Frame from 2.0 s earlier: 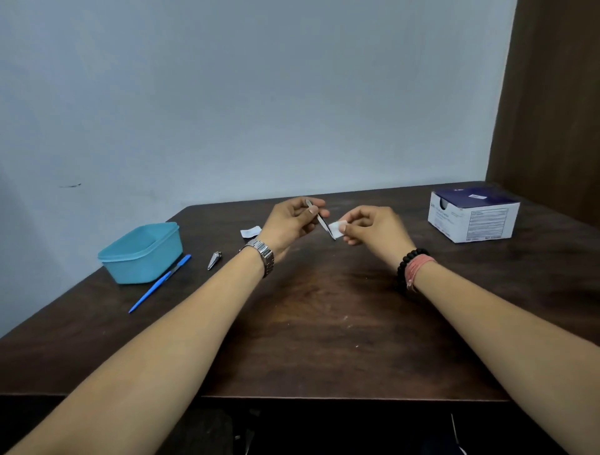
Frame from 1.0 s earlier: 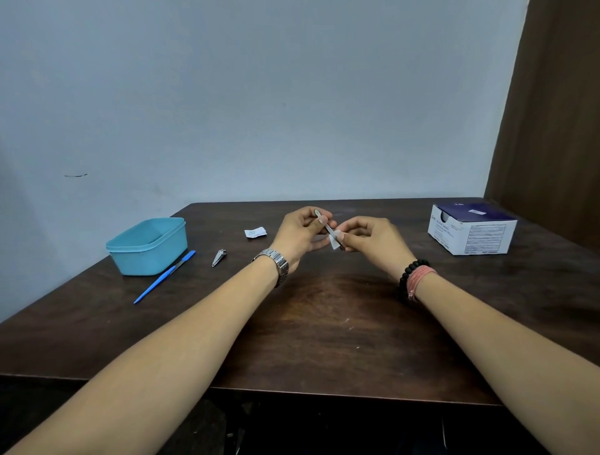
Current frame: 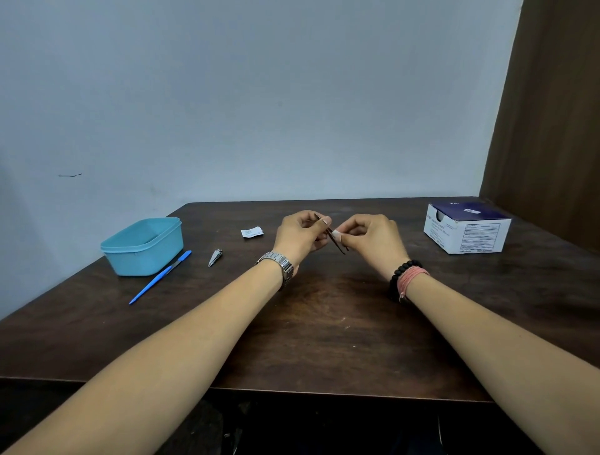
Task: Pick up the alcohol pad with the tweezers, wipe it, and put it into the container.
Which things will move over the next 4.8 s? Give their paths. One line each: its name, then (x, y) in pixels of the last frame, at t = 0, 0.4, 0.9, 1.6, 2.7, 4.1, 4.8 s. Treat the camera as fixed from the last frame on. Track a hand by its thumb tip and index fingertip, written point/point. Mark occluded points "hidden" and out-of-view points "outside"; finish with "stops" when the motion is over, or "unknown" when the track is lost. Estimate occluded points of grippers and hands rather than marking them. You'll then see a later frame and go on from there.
metal tweezers: (335, 239) (335, 237) (337, 238) (335, 236) (334, 231) (342, 243) (324, 231)
left hand: (329, 220)/(328, 224) (335, 223)/(334, 226) (332, 223)/(335, 223) (329, 220)/(334, 219) (332, 223)/(336, 221) (333, 223)/(340, 232) (314, 212)/(322, 219)
right hand: (333, 233)/(338, 236) (335, 234)/(339, 234) (335, 235)/(339, 234) (336, 234)/(340, 233) (339, 233)/(345, 225) (335, 233)/(341, 225) (336, 243)/(339, 233)

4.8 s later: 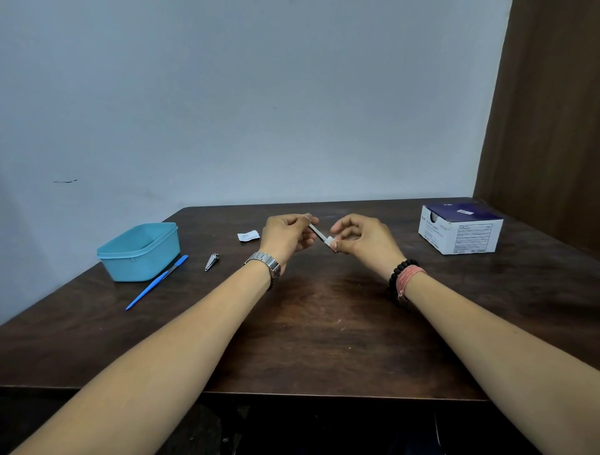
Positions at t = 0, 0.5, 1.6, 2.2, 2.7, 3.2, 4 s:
metal tweezers: (320, 235) (317, 232) (312, 227) (316, 226) (326, 234) (336, 240) (328, 230)
white alcohol pad: (330, 242) (330, 242) (331, 236) (334, 231) stops
left hand: (309, 215)/(317, 222) (306, 213)/(311, 218) (294, 213)/(298, 213) (294, 212)/(299, 210) (314, 220)/(319, 216) (325, 227)/(330, 220) (325, 225)/(327, 217)
right hand: (332, 246)/(334, 236) (332, 245)/(335, 236) (333, 237)/(335, 231) (342, 234)/(340, 226) (337, 235)/(338, 226) stops

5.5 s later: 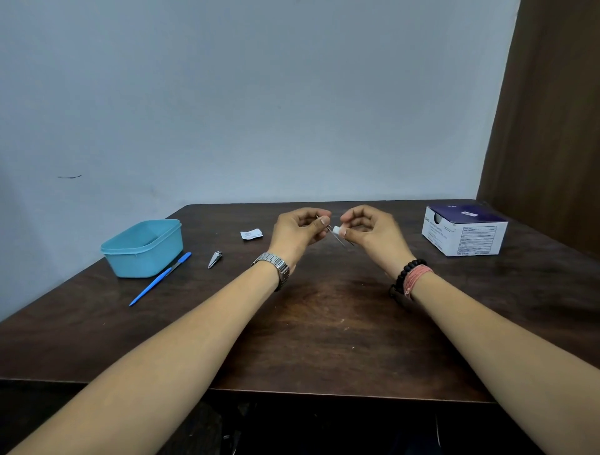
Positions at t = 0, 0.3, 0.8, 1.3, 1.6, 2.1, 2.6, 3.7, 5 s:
metal tweezers: (331, 232) (339, 238) (328, 227) (336, 236) (329, 228) (324, 226) (324, 225) (319, 225) (331, 236)
left hand: (327, 220)/(329, 216) (330, 224)/(333, 219) (318, 214)/(321, 209) (325, 219)/(328, 215) (326, 219)/(328, 217) (316, 213)/(318, 211) (317, 213)/(318, 210) (309, 209)/(310, 206) (325, 220)/(324, 219)
right hand: (339, 231)/(343, 222) (338, 231)/(343, 222) (340, 230)/(343, 222) (336, 229)/(341, 221) (336, 232)/(341, 224) (337, 232)/(341, 224) (337, 233)/(341, 225) (332, 246)/(339, 235) (335, 238)/(339, 228)

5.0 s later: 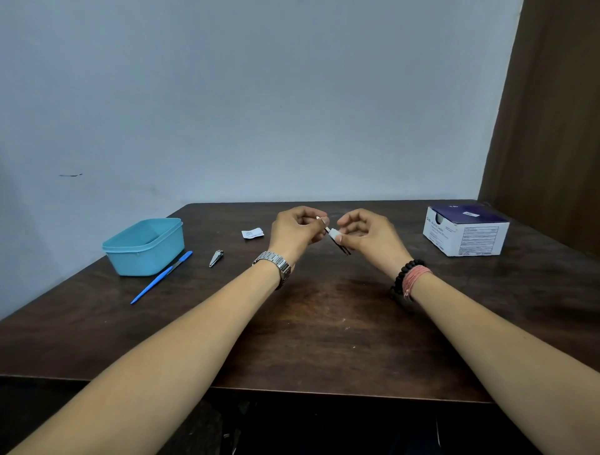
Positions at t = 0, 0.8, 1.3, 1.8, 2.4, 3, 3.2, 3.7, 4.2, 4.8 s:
metal tweezers: (332, 235) (320, 226) (332, 238) (336, 237) (333, 237) (330, 233) (331, 233) (333, 234) (321, 224) (332, 230)
left hand: (326, 220)/(325, 219) (313, 213)/(313, 211) (326, 221)/(325, 220) (332, 218)/(330, 220) (330, 213)/(326, 220) (331, 214)/(328, 221) (332, 216)/(329, 222) (328, 216)/(326, 220) (311, 206)/(311, 211) (320, 212)/(324, 212)
right hand: (337, 238)/(341, 227) (333, 241)/(339, 232) (335, 237)/(338, 228) (335, 230)/(341, 223) (335, 232)/(340, 221) (331, 237)/(329, 238) (331, 240)/(335, 238) (332, 241)/(342, 239) (333, 239)/(344, 238) (341, 232)/(338, 227)

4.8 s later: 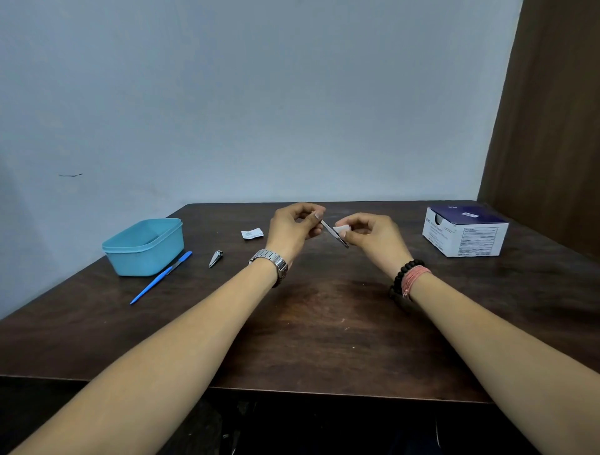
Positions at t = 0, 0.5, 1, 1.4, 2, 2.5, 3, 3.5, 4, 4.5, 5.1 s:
white alcohol pad: (341, 230) (336, 230) (331, 234) (333, 234) (333, 237) (336, 247) (332, 237) (333, 243) (332, 237) (334, 247) (332, 238)
right hand: (340, 232)/(338, 227) (338, 229)/(333, 228) (333, 234)/(332, 230) (334, 240)/(334, 225) (333, 240)/(335, 226) (332, 237)/(337, 230) (334, 244)/(335, 229) stops

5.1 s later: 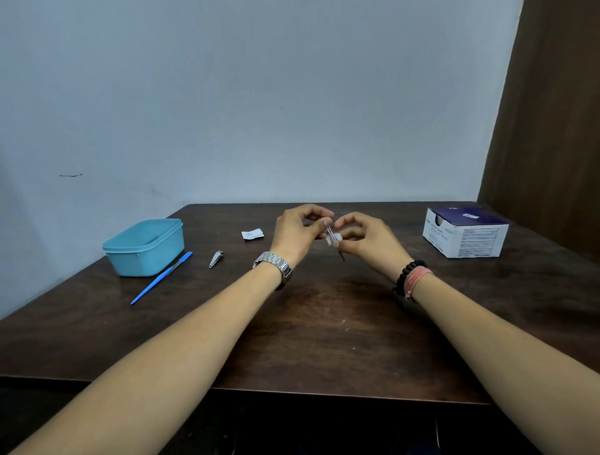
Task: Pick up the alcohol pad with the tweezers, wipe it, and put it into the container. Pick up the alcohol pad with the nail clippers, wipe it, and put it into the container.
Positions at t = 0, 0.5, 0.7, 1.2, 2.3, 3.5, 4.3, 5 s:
metal tweezers: (332, 237) (334, 234) (335, 234) (331, 234) (333, 231) (147, 192) hidden hidden
white alcohol pad: (333, 239) (333, 233) (334, 233) (331, 233) (336, 245) (330, 241) (331, 252) (327, 252)
left hand: (327, 220)/(332, 216) (326, 216)/(327, 215) (328, 216)/(328, 216) (327, 211)/(319, 216) (329, 210)/(319, 217) (145, 168)/(137, 172) (159, 223)/(152, 224) (220, 252)/(213, 245)
right hand: (332, 243)/(335, 230) (334, 237)/(335, 224) (335, 237)/(335, 224) (334, 235)/(333, 222) (332, 237)/(340, 228) (328, 235)/(332, 238) (325, 242)/(328, 244) (326, 246)/(324, 245)

